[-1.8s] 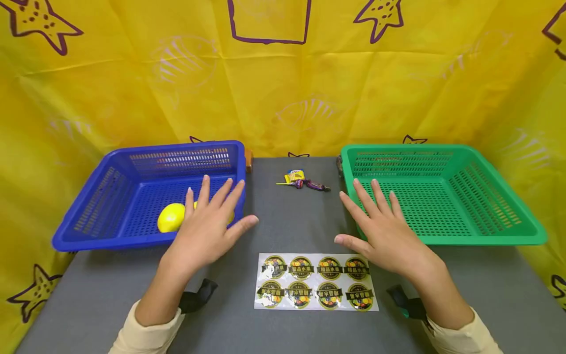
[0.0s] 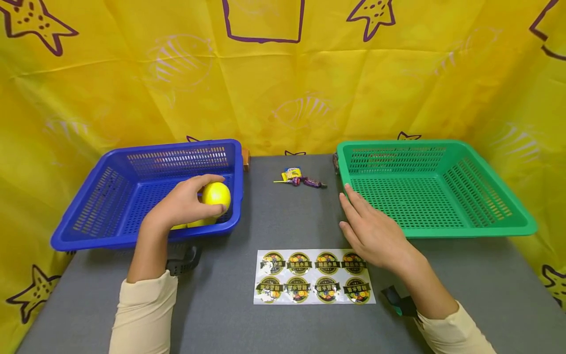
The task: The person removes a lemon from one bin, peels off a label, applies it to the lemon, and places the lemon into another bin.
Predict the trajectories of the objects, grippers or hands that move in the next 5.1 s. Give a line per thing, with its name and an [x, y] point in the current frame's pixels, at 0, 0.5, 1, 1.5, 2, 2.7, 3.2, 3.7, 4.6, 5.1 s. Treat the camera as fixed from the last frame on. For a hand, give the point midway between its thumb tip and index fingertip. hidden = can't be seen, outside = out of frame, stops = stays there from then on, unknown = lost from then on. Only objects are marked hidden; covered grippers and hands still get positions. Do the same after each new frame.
yellow lemon: [217, 198] [247, 184] [288, 210] [289, 213] [282, 215] [299, 215] stops
round black and gold sticker: [272, 263] [272, 263] [272, 263] [272, 263] [272, 263] [272, 263] [272, 263] [272, 263] [273, 261] [293, 218]
left hand: [220, 195] [251, 184] [290, 211] [292, 214] [286, 216] [303, 215] [286, 223] [270, 264] [271, 261] [285, 214]

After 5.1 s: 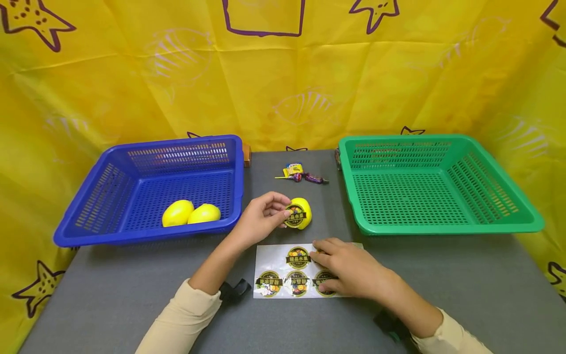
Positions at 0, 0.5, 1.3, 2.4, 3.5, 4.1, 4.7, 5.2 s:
yellow lemon: [300, 212] [300, 212] [299, 214] [298, 217] [298, 215] [299, 219] [358, 150] [360, 170]
round black and gold sticker: [294, 215] [299, 205] [299, 205] [298, 212] [301, 209] [303, 217] [364, 145] [356, 164]
left hand: [287, 211] [291, 197] [292, 202] [292, 208] [295, 206] [276, 194] [259, 191] [259, 192]
right hand: [311, 273] [306, 218] [298, 204] [299, 209] [297, 207] [291, 218] [352, 150] [354, 167]

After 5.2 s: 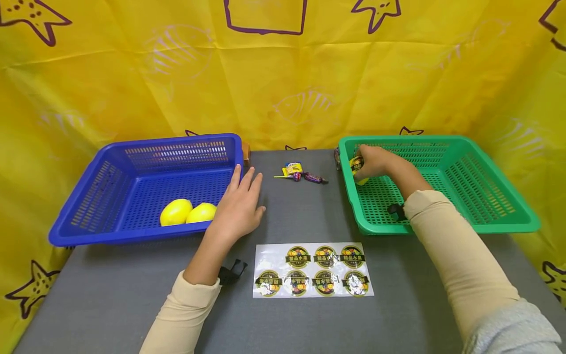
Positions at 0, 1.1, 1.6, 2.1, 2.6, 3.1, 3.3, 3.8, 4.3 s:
yellow lemon: [202, 213] [202, 213] [202, 213] [202, 213] [208, 212] [210, 210] [213, 206] [225, 179] [288, 198]
right hand: [354, 167] [354, 173] [355, 169] [355, 179] [333, 203] stops

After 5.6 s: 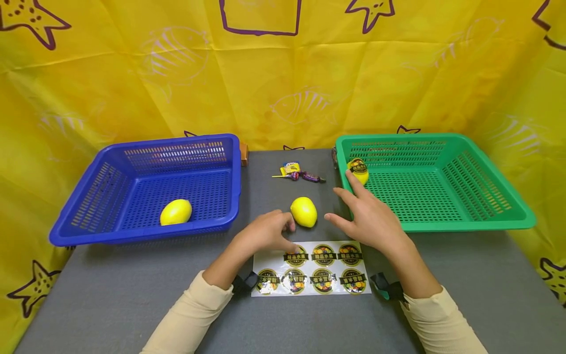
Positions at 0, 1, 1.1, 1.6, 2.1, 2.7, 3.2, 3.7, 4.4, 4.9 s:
round black and gold sticker: [296, 256] [298, 256] [298, 256] [296, 251] [299, 208] stops
left hand: [292, 242] [294, 259] [294, 260] [293, 248] [291, 205] [294, 204] [292, 201] [292, 202] [293, 207] [294, 209]
right hand: [329, 203] [318, 272] [318, 271] [317, 270] [311, 217] [295, 214] [294, 216] [292, 216] [293, 213] [295, 209]

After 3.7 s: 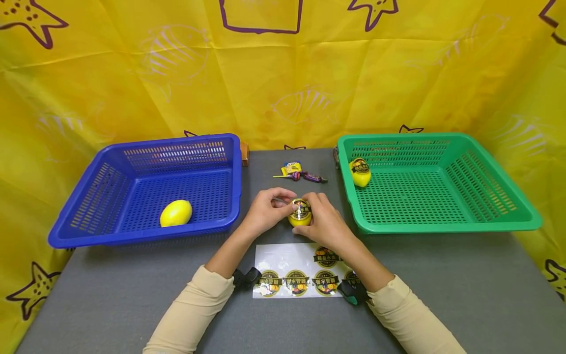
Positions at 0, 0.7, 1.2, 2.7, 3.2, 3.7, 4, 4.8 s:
yellow lemon: [300, 213] [299, 215] [299, 217] [296, 215] [300, 218] [302, 213] [356, 159] [379, 172]
round black and gold sticker: [301, 209] [302, 210] [300, 212] [297, 213] [303, 219] [310, 215] [366, 156] [382, 165]
left hand: [293, 203] [294, 208] [295, 210] [288, 213] [288, 208] [250, 183] stops
right hand: [294, 217] [294, 213] [296, 210] [300, 204] [293, 213] [296, 213] [350, 156] [377, 170]

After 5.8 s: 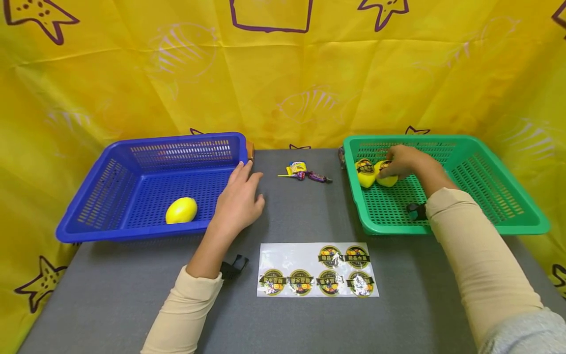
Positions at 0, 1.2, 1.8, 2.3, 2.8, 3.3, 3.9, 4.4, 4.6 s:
yellow lemon: [181, 210] [181, 210] [184, 209] [187, 207] [191, 208] [220, 177] [298, 211] [293, 214] [292, 212]
left hand: [257, 186] [258, 187] [216, 177] [193, 209] [196, 201] [226, 168] [300, 203] [290, 207] [287, 206]
right hand: [381, 167] [385, 168] [361, 189] [352, 206] stops

